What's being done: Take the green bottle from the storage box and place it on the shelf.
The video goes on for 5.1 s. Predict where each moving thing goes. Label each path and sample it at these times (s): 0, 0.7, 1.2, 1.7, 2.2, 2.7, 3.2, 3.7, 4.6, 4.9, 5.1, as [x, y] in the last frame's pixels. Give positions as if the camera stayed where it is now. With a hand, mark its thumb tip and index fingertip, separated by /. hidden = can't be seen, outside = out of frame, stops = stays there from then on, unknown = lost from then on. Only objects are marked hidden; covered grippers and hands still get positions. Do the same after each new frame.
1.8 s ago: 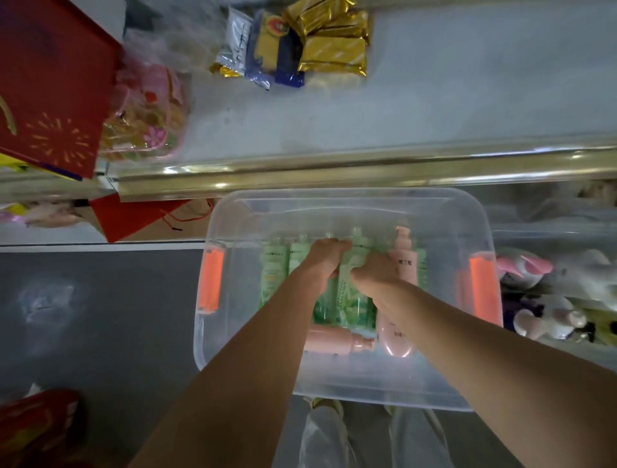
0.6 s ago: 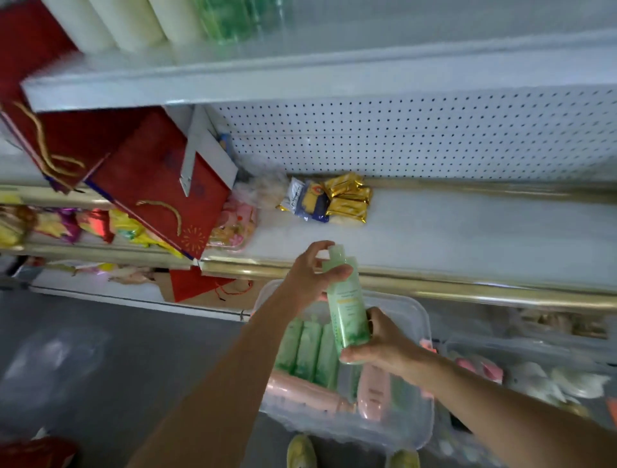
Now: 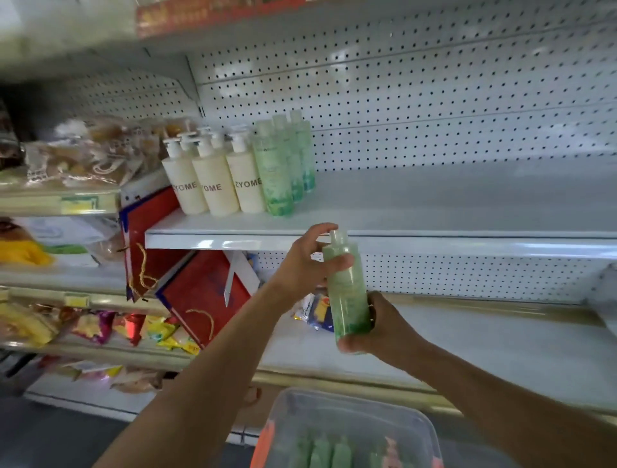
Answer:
green bottle: [346, 291] [327, 165] [336, 164] stops
green bottle: [342, 454] [342, 454] [342, 454] [342, 454] [342, 454] [342, 454] [342, 454] [342, 454] outside stops
left hand: [352, 259]/[341, 231] [325, 138]/[307, 120] [338, 138]/[322, 124] [336, 132]/[327, 121] [336, 133]/[327, 120] [331, 172]/[330, 159] [341, 283]/[337, 278] [325, 391]/[323, 385] [326, 453]/[335, 433] [327, 451]/[342, 437] [330, 446]/[342, 433]
right hand: [341, 348]/[352, 309] [311, 213]/[333, 183] [322, 200]/[339, 176] [325, 191]/[339, 171] [327, 191]/[340, 171] [364, 197]/[361, 182] [399, 274]/[394, 260] [359, 385]/[354, 373] outside outside outside

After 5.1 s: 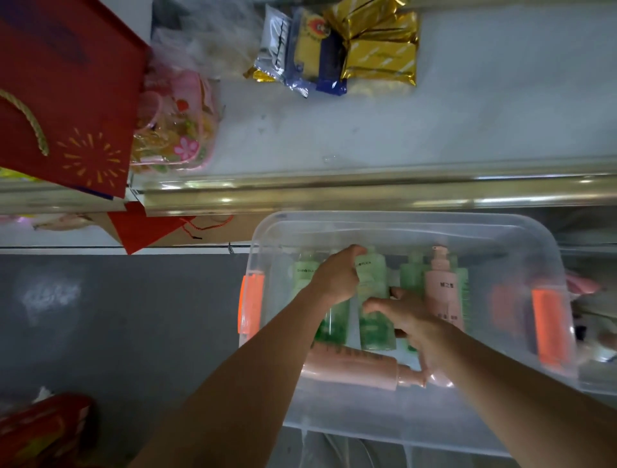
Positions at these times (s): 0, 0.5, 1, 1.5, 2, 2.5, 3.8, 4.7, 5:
green bottle: [373, 299] [384, 314] [396, 275] hidden hidden hidden hidden hidden hidden
left hand: [350, 269]/[364, 249] [358, 247]/[346, 245] [364, 135]/[318, 102] unknown
right hand: [364, 311]/[372, 300] [379, 316]/[366, 313] [418, 441]/[388, 341] unknown

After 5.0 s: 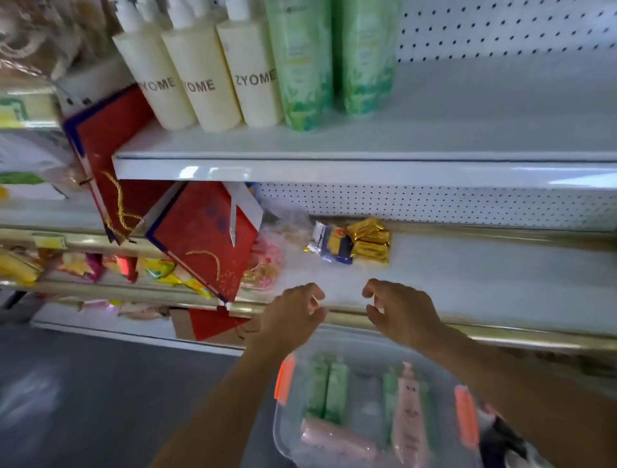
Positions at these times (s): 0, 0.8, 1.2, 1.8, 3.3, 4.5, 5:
green bottle: [336, 390] [336, 390] [341, 385] [347, 381] [362, 184] [346, 72] [347, 74]
left hand: [325, 308]/[324, 299] [324, 390]/[328, 393] [331, 387]/[335, 380] [354, 373]/[348, 352] [378, 148]/[366, 79] [358, 7]/outside [359, 2]/outside
right hand: [368, 300]/[363, 288] [347, 409]/[351, 400] [327, 409]/[346, 403] [340, 408]/[350, 390] [360, 251]/[373, 197] [335, 122]/[358, 76] [342, 122]/[366, 77]

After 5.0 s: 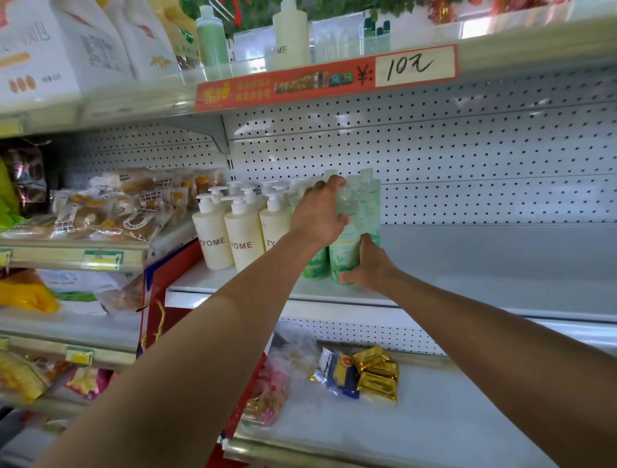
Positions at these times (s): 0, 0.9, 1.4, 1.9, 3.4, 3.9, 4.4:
green bottle: outside outside outside outside outside [385, 393] [422, 293]
left hand: [346, 216]/[342, 181] [331, 419]/[330, 413] outside outside outside [392, 444]/[375, 382] [431, 341]/[398, 276]
right hand: [339, 278]/[356, 249] [363, 424]/[360, 413] outside outside [352, 427]/[360, 419] [374, 345]/[380, 335] [410, 248]/[415, 235]

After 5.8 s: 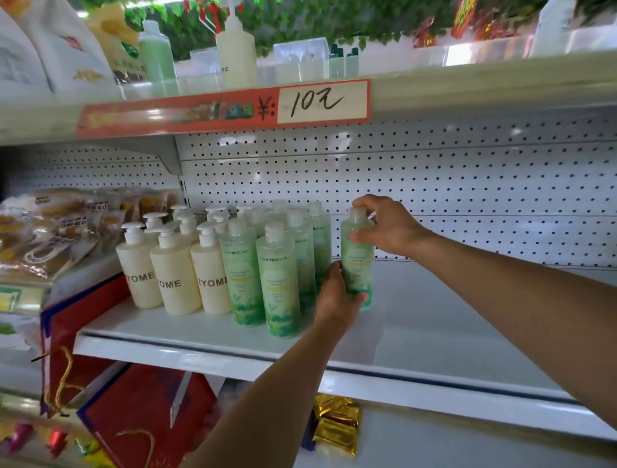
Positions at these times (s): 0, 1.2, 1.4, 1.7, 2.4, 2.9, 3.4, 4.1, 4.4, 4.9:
green bottle: [358, 259] [360, 246] stops
left hand: [367, 296]/[349, 270] [342, 403]/[342, 387] outside outside outside outside outside outside outside outside/[283, 452]
right hand: [350, 238]/[352, 204] [389, 400]/[381, 380] outside outside outside outside outside outside outside outside

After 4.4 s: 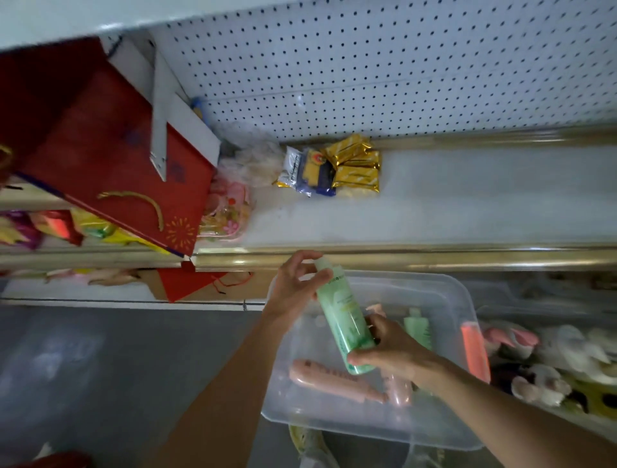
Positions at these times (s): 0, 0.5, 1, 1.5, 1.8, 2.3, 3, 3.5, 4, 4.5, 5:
green bottle: [345, 317] [353, 236] hidden hidden outside outside outside outside hidden hidden hidden
left hand: [334, 274]/[325, 261] [345, 178]/[327, 129] unknown
right hand: [346, 367]/[352, 331] [354, 319]/[362, 260] [407, 45]/outside outside outside outside outside [502, 232]/[491, 206] [422, 359]/[432, 349] [415, 368]/[434, 354] [413, 366]/[428, 355]

